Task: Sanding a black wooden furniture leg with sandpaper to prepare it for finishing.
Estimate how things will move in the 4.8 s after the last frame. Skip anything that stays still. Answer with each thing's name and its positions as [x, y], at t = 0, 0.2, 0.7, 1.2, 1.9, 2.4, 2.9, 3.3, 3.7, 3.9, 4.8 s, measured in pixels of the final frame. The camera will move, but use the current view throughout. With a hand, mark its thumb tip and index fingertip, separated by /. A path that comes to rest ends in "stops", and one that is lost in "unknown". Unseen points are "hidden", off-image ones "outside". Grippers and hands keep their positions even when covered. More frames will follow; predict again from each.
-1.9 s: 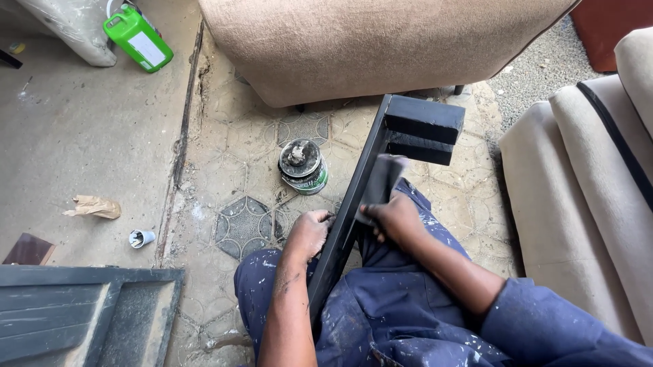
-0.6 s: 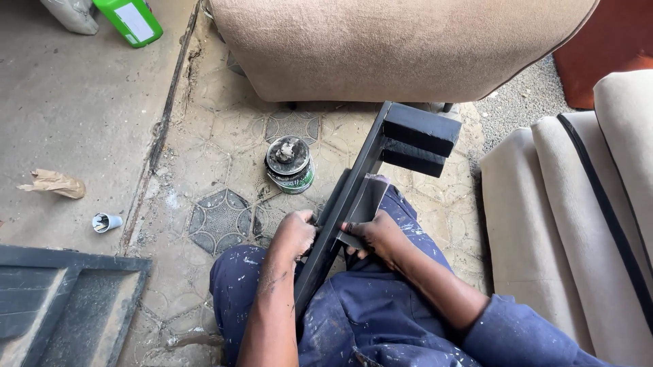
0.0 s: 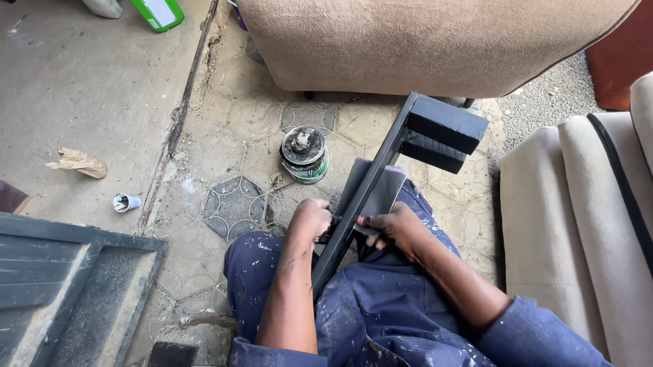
black wooden furniture leg: [365, 192] [359, 193] [369, 187] [373, 185] [380, 192] [404, 219] [393, 202] [391, 205] [389, 204] stops
dark grey sandpaper piece: [375, 196] [367, 206] [378, 192] [382, 193] [386, 205] [372, 220] [370, 212] [374, 209] [432, 191] [409, 210] [413, 216]
left hand: [321, 213]/[329, 206] [310, 220]/[317, 213] [327, 214]/[336, 207] [347, 206]/[342, 210] [360, 246]/[361, 211] [341, 275]/[350, 233] [341, 222]/[341, 217] [350, 226]/[346, 229] [343, 207]/[342, 208] [353, 195]/[349, 180] [354, 212]/[356, 199]
right hand: [359, 223]/[364, 222] [349, 236]/[354, 236] [365, 219]/[364, 220] [364, 220]/[361, 217] [364, 234]/[362, 232] [350, 257]/[355, 241] [354, 244]/[357, 238] [383, 220]/[379, 231] [442, 199]/[449, 188] [422, 220]/[419, 202] [410, 251]/[440, 204]

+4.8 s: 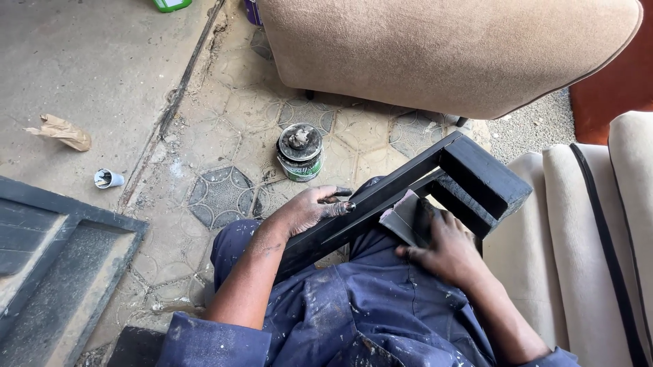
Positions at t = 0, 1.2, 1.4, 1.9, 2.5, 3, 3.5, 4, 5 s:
black wooden furniture leg: [380, 202] [381, 199] [382, 197] [381, 201] [372, 203] [370, 202] [365, 199] [366, 202] [361, 207]
dark grey sandpaper piece: [404, 217] [401, 208] [403, 208] [410, 201] [422, 191] [416, 191] [420, 181] [417, 185] [358, 241]
left hand: [349, 207]/[350, 195] [352, 209]/[350, 195] [353, 209]/[351, 197] [353, 216]/[352, 204] [347, 219]/[349, 207] [346, 215]/[343, 217] [343, 213]/[332, 220] [344, 214]/[332, 221] [333, 207]/[340, 203]
right hand: [399, 250]/[430, 208] [400, 220]/[405, 202] [400, 225]/[402, 203] [410, 209]/[412, 193] [431, 211]/[425, 195] [432, 201]/[424, 174] [436, 196]/[427, 190] [427, 194]/[423, 187] [376, 252]/[353, 230]

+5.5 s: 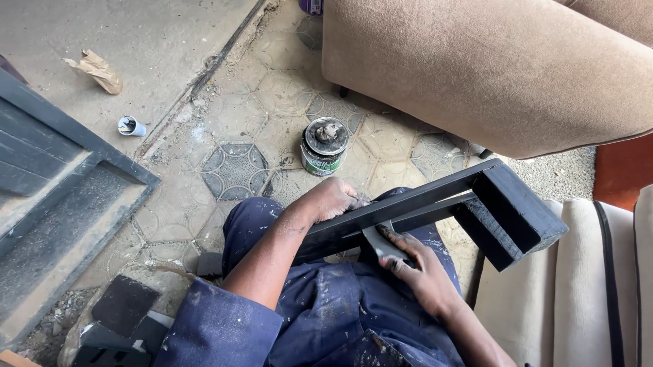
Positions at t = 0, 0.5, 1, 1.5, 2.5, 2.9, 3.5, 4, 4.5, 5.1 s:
dark grey sandpaper piece: [382, 240] [377, 246] [376, 244] [369, 247] [361, 249] [372, 245] [355, 246] [359, 244] [386, 234] [437, 210]
left hand: [361, 207]/[354, 213] [353, 214]/[355, 216] [337, 206]/[348, 205] [335, 208]/[332, 218] [331, 208]/[326, 213] [337, 211]/[332, 218] [336, 209]/[329, 211] [332, 211]/[328, 217] [338, 211]/[336, 219] [342, 196]/[342, 204]
right hand: [385, 264]/[381, 233] [382, 249]/[385, 236] [385, 241]/[395, 238] [378, 242]/[387, 236] [361, 238]/[381, 239] [368, 238]/[391, 240] [353, 235]/[373, 240] [362, 231]/[383, 237] [392, 224]/[409, 232] [438, 214]/[442, 212]

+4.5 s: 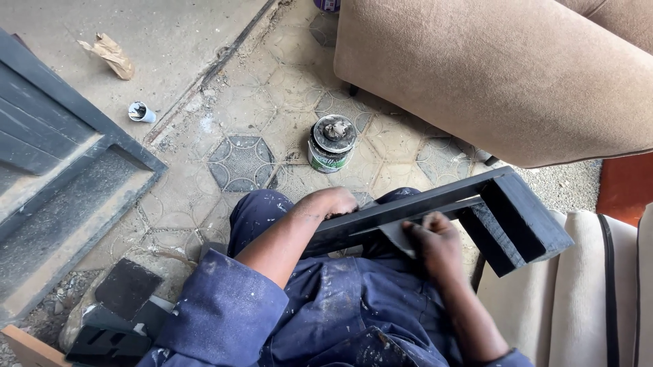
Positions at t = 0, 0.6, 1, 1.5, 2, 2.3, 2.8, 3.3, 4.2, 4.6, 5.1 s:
black wooden furniture leg: [403, 212] [392, 211] [399, 210] [405, 213] [418, 215] [424, 216] [423, 217] [420, 220] [429, 220] [421, 215] [379, 233]
dark grey sandpaper piece: [398, 236] [450, 215] [413, 230] [449, 219] [463, 213] [461, 202] [445, 205] [463, 210] [419, 246] [482, 241] [453, 231]
left hand: [348, 209]/[345, 217] [354, 194]/[354, 203] [375, 203]/[371, 206] [386, 212]/[380, 209] [393, 219]/[385, 212] [398, 226]/[391, 217] [396, 226]/[389, 218] [393, 225]/[385, 219] [400, 234]/[386, 221] [392, 227]/[390, 215] [400, 244]/[389, 229]
right hand: [405, 226]/[422, 235] [451, 218]/[455, 217] [417, 214]/[418, 209] [464, 210]/[461, 207] [467, 209]/[467, 209] [473, 209]/[473, 204] [459, 220]/[465, 210] [477, 218]/[487, 214] [438, 247]/[434, 229] [501, 258]/[492, 240] [467, 235]/[469, 231]

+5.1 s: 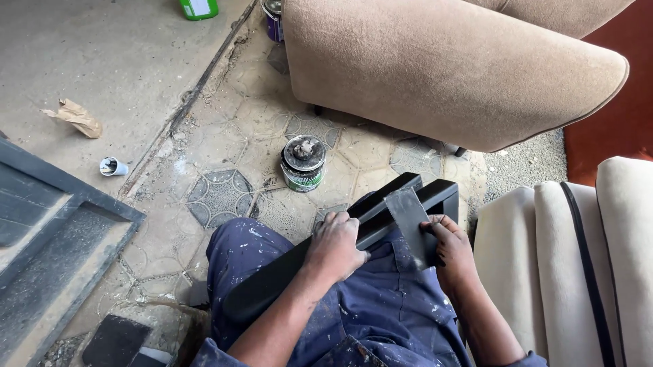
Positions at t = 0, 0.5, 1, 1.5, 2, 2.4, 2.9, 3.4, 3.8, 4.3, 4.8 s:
black wooden furniture leg: [345, 240] [354, 248] [343, 217] [349, 217] [350, 216] [349, 215] [353, 214] [355, 215] [353, 219] [349, 216] [337, 215]
dark grey sandpaper piece: [412, 224] [415, 237] [449, 225] [389, 222] [390, 218] [442, 207] [426, 214] [425, 216] [434, 211] [436, 187] [357, 225]
left hand: [365, 246]/[354, 234] [353, 229]/[346, 230] [349, 216]/[331, 210] [352, 225]/[339, 219] [352, 225]/[340, 218] [353, 226]/[340, 219] [351, 229]/[345, 216] [349, 226]/[350, 211] [349, 225]/[350, 211] [347, 223]/[346, 210] [338, 204]/[337, 205]
right hand: [425, 226]/[427, 222] [415, 231]/[420, 234] [447, 223]/[446, 208] [399, 227]/[391, 223] [424, 217]/[405, 207] [450, 183]/[453, 190] [423, 190]/[427, 198] [414, 198]/[418, 202] [422, 193]/[429, 199] [435, 194]/[431, 183] [363, 242]/[349, 230]

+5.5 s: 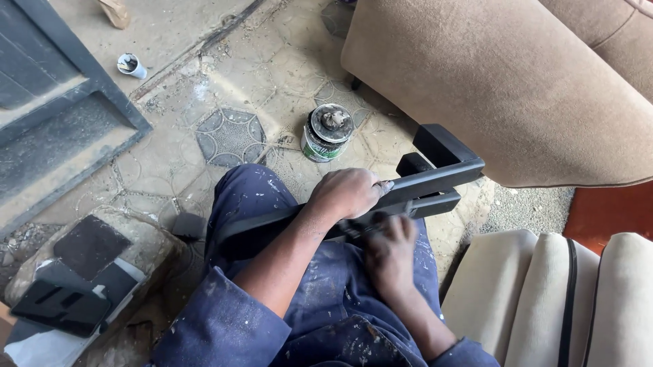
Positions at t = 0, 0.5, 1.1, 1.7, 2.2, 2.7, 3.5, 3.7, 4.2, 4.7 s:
black wooden furniture leg: [367, 202] [367, 206] [366, 209] [368, 210] [369, 209] [370, 208] [388, 217] [389, 211] [396, 215] [410, 212]
dark grey sandpaper piece: [375, 219] [380, 218] [397, 218] [444, 205] [451, 206] [407, 219] [464, 193] [466, 187] [542, 195] [495, 219]
left hand: [381, 188]/[376, 193] [380, 190]/[373, 192] [372, 188]/[368, 193] [376, 188]/[365, 192] [375, 192]/[368, 195] [377, 194]/[375, 202] [383, 228]/[385, 221] [381, 228]/[382, 227] [380, 224]/[395, 219] [384, 227]/[396, 213]
right hand: [362, 238]/[356, 233] [371, 238]/[368, 236] [373, 235]/[368, 228] [425, 218]/[424, 213] [450, 222]/[449, 216] [413, 230]/[406, 223] [468, 205]/[455, 189] [472, 205]/[463, 191] [550, 202]/[548, 193] [504, 191]/[494, 198]

